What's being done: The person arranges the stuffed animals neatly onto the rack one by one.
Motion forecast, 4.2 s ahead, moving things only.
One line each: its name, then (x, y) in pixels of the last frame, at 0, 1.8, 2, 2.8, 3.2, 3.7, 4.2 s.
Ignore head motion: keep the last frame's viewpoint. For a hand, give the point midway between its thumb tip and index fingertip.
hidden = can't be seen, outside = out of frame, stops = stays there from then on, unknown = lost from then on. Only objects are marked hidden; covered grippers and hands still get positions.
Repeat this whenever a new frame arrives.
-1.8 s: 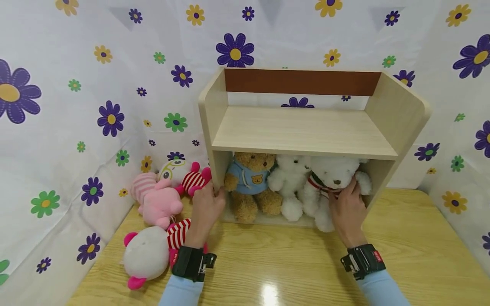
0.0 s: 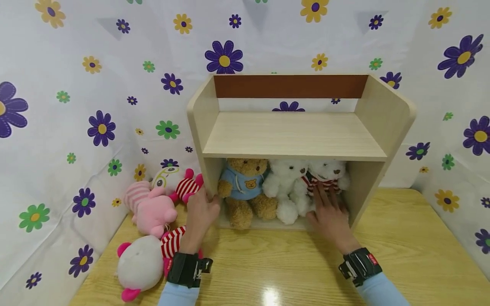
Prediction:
panda plush with yellow glasses: (154, 257) (154, 257) (160, 251) (157, 250) (166, 227) (171, 227) (169, 224)
left hand: (210, 189) (187, 206) (163, 228) (148, 232) (154, 209) (170, 204) (161, 194)
right hand: (301, 196) (344, 198) (347, 197) (351, 191) stops

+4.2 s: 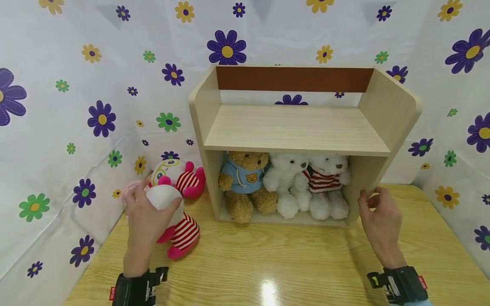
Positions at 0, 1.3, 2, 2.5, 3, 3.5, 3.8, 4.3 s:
panda plush with yellow glasses: (170, 217) (206, 224) (225, 230) (226, 231) (230, 234) (241, 238) (252, 239) (286, 216)
left hand: (162, 187) (195, 218) (207, 230) (208, 230) (208, 232) (218, 239) (227, 238) (255, 220)
right hand: (352, 189) (352, 190) (351, 191) (350, 192) (349, 197) stops

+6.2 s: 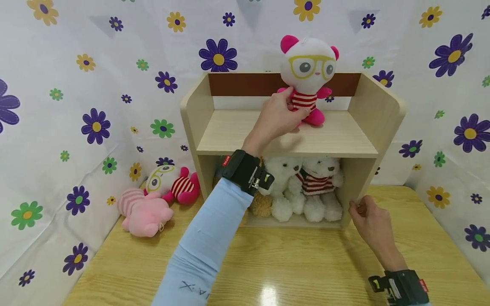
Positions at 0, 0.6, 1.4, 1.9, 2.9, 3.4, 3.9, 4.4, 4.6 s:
panda plush with yellow glasses: (307, 81) (340, 79) stops
pink hippo plush: (145, 212) (145, 212) (145, 212) (145, 212) (145, 212) (144, 210) (144, 210) (134, 209) (154, 205)
left hand: (292, 104) (322, 103) (306, 135) (310, 139) (181, 211) (153, 210) (152, 213) (115, 186) (134, 182)

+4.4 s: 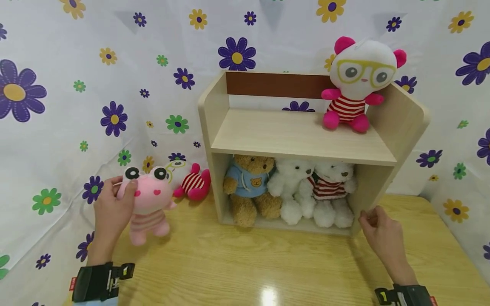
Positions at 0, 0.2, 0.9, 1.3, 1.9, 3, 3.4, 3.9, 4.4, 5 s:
pink hippo plush: (148, 202) (166, 200) (175, 193) (174, 192) (165, 181) (196, 160) (238, 129) (265, 94) (272, 82) (285, 81)
left hand: (130, 178) (148, 176) (164, 200) (166, 201) (161, 192) (196, 181) (230, 157) (252, 121) (263, 108) (261, 114)

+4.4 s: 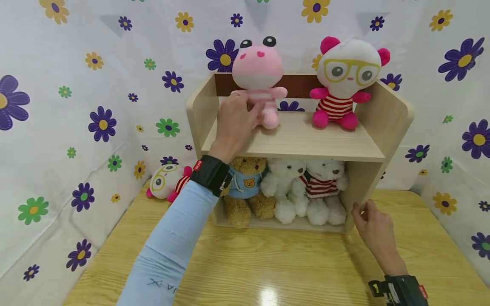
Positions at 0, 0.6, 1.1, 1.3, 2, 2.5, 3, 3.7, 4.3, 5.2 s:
pink hippo plush: (259, 83) (272, 82) (280, 81) (285, 81) stops
panda plush with yellow glasses: (171, 183) (171, 183) (171, 183) (171, 183) (171, 183) (171, 183) (171, 183) (171, 183) (171, 183) (167, 192)
left hand: (252, 109) (251, 115) (266, 120) (272, 120) (274, 145) (261, 188) (235, 206) (199, 204) (186, 197) (161, 203)

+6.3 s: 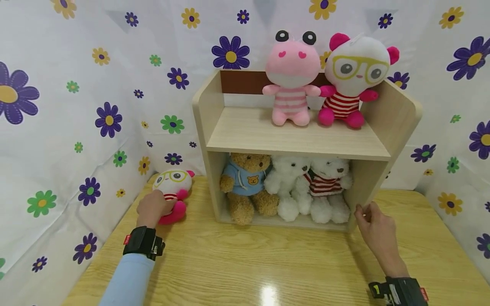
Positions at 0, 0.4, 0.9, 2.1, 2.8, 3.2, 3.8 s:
panda plush with yellow glasses: (172, 193) (168, 189) (149, 158) (231, 102) (237, 88) (239, 84) (243, 84)
left hand: (165, 200) (161, 197) (153, 173) (227, 129) (231, 121) (234, 113) (237, 113)

